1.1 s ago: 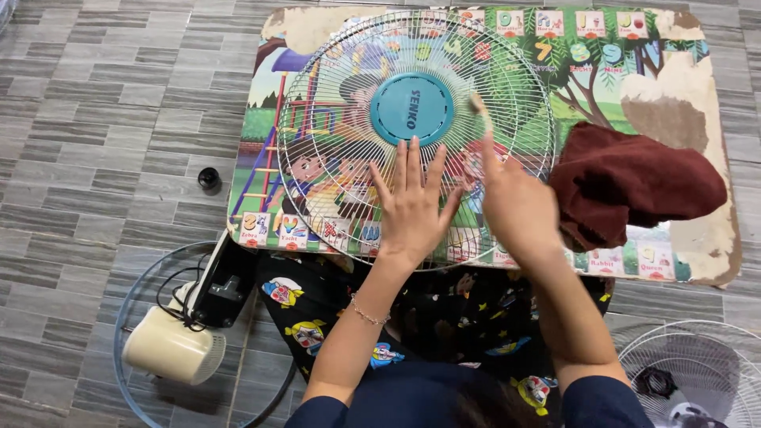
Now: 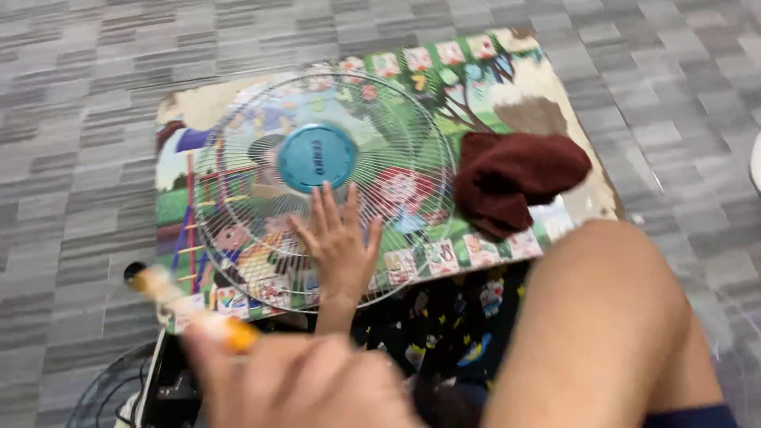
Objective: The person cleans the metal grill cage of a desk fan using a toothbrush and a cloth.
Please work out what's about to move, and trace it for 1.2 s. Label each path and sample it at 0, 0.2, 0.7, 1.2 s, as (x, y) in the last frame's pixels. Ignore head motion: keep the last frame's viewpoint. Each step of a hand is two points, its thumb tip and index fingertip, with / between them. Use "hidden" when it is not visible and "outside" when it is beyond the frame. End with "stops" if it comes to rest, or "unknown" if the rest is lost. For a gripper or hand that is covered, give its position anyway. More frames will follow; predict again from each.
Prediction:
orange and white toothbrush: (204, 319) (233, 314) (193, 324) (188, 334)
right hand: (262, 403)/(231, 360) (316, 328)/(245, 297) (292, 334)/(195, 303) (304, 348)/(182, 329)

